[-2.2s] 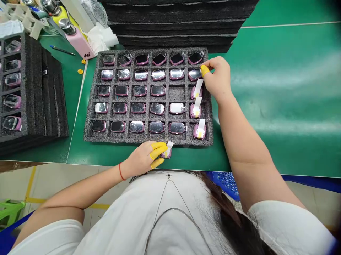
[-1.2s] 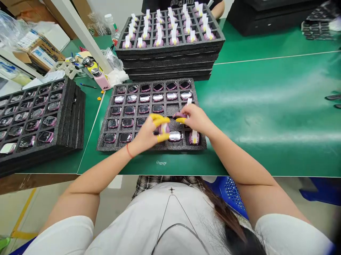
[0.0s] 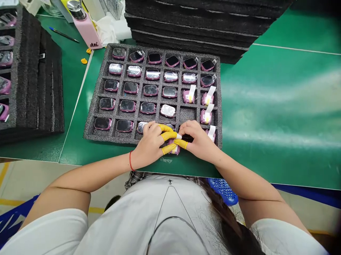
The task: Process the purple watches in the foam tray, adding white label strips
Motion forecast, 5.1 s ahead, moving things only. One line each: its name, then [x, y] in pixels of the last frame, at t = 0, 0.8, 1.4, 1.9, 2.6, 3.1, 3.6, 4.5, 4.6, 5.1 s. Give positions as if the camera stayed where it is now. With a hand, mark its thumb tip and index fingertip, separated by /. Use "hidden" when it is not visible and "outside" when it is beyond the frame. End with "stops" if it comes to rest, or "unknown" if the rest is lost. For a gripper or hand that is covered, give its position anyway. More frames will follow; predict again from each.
purple watch: [174, 145] [177, 139] [174, 140] [174, 141] [174, 142] [174, 142] [175, 141] [189, 117] [191, 115] [187, 114]
purple watch: [185, 131] [185, 131] [185, 131] hidden hidden hidden hidden [183, 132] [184, 133] [183, 140]
left hand: [175, 144]/[176, 136] [175, 142]/[174, 144] [174, 145]/[171, 150] [177, 149]/[176, 131] [178, 148]/[177, 132] [178, 148]/[178, 133] [172, 154]/[176, 131] unknown
right hand: [172, 140]/[177, 140] [181, 143]/[177, 144] [189, 137]/[195, 141] [179, 140]/[181, 144] [178, 141]/[180, 145] [178, 141]/[179, 145] [171, 140]/[177, 135] [189, 137]/[187, 133] [185, 138]/[187, 133] [188, 139]/[181, 141]

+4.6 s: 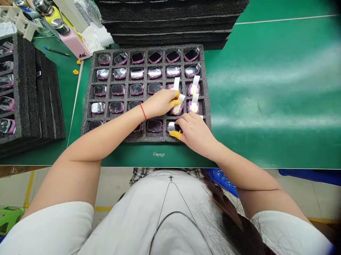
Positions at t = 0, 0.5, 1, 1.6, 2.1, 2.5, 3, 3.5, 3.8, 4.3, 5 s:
purple watch: [174, 127] [169, 133] [164, 135] [166, 133] [167, 137] [164, 139] [164, 137] [165, 137] [166, 136] [167, 136] [164, 138]
left hand: [176, 102]/[175, 103] [159, 116]/[163, 111] [170, 147]/[161, 123] [169, 141]/[165, 123] [170, 143]/[170, 132] [171, 141]/[171, 132] [167, 139]/[167, 140] [167, 138]/[167, 140] [168, 139]/[168, 140] [168, 139]/[168, 140] [166, 155]/[165, 149]
right hand: [174, 131]/[176, 126] [173, 131]/[166, 134] [169, 136]/[168, 134] [167, 135]/[167, 138] [169, 136]/[170, 141] [169, 138]/[167, 142] [166, 142]/[166, 140] [167, 141]/[165, 140] [167, 143]/[166, 141] [168, 140]/[167, 141] [171, 135]/[177, 137]

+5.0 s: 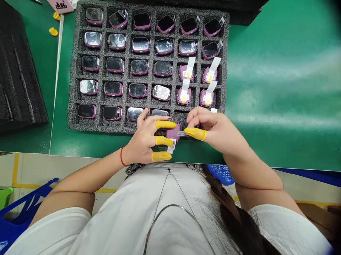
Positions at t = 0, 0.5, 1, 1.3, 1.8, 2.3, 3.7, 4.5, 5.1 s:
purple watch: [173, 132] [173, 132] [173, 132] [173, 132] [173, 132] [173, 130] [181, 118] stops
purple watch: [160, 113] [160, 113] [160, 113] [160, 113] [160, 113] [160, 113] [161, 121] [170, 127] [175, 125]
left hand: [174, 152]/[172, 144] [178, 141]/[173, 121] [178, 141]/[173, 122] [178, 141]/[173, 121] [177, 143]/[174, 122] [174, 138]/[175, 120] [161, 125]/[159, 118] [164, 120]/[171, 122] [174, 131]/[167, 116]
right hand: [184, 131]/[189, 133] [177, 131]/[179, 136] [177, 131]/[178, 136] [177, 131]/[178, 136] [168, 134]/[175, 127] [173, 123]/[175, 126] [192, 112]/[187, 111] [172, 134]/[166, 117] [175, 127]/[185, 126]

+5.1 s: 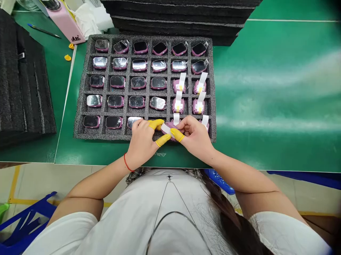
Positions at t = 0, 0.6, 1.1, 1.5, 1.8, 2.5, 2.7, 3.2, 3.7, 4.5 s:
left hand: [170, 137]/[163, 124] [176, 139]/[170, 114] [169, 137]/[172, 134] [171, 138]/[172, 136] [172, 138]/[173, 137] [170, 139]/[172, 139] [172, 144]/[169, 145] [176, 143]/[170, 125] stops
right hand: [170, 133]/[179, 132] [175, 134]/[176, 134] [177, 139]/[172, 143] [176, 139]/[172, 139] [177, 137]/[173, 140] [184, 134]/[183, 138] [181, 128]/[186, 131] [175, 131]/[178, 135] [175, 133]/[177, 138] [174, 134]/[177, 138]

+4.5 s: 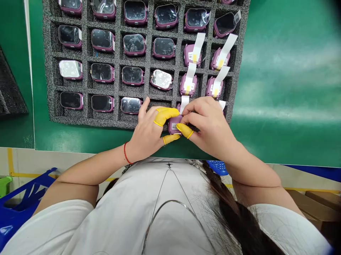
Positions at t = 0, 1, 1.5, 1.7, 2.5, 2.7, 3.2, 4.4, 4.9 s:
purple watch: [175, 125] [175, 125] [157, 112] [158, 107] stops
purple watch: [161, 79] [161, 79] [161, 79] [163, 80] [179, 120] [179, 128] [178, 124] [181, 124] [176, 124]
left hand: [182, 134]/[178, 114] [173, 133]/[178, 115] [157, 104]/[157, 104] [157, 89]/[163, 81] [178, 123]/[180, 110] [175, 122]/[177, 116] [176, 126]/[179, 125] [176, 127]/[178, 129] [174, 133]/[175, 136]
right hand: [181, 123]/[183, 128] [183, 113]/[183, 121] [192, 104]/[191, 113] [192, 104]/[191, 114] [181, 118]/[183, 115] [181, 121]/[182, 124] [181, 128]/[183, 134] [186, 129]/[181, 134] [210, 124]/[216, 128]

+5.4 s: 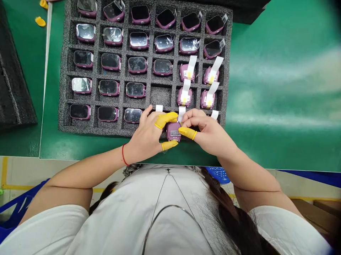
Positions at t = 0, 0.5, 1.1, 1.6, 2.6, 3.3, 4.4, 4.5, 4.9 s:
purple watch: [173, 132] [173, 132] [174, 132] [174, 132] [173, 132] [158, 91] [160, 96] stops
purple watch: [163, 67] [163, 67] [163, 67] [163, 67] [163, 67] [163, 67] [179, 130] [173, 134] [175, 133]
left hand: [176, 139]/[178, 119] [177, 140]/[178, 120] [177, 139]/[178, 120] [179, 140]/[178, 121] [167, 142]/[178, 122] [164, 91]/[167, 76] [178, 137]/[178, 118] [177, 137]/[178, 122] [173, 133]/[176, 130]
right hand: [179, 130]/[182, 135] [180, 130]/[182, 136] [179, 130]/[182, 136] [179, 130]/[181, 135] [172, 123]/[179, 127] [207, 104]/[203, 108] [179, 129]/[180, 125] [178, 130]/[183, 129] [185, 136]/[178, 143]

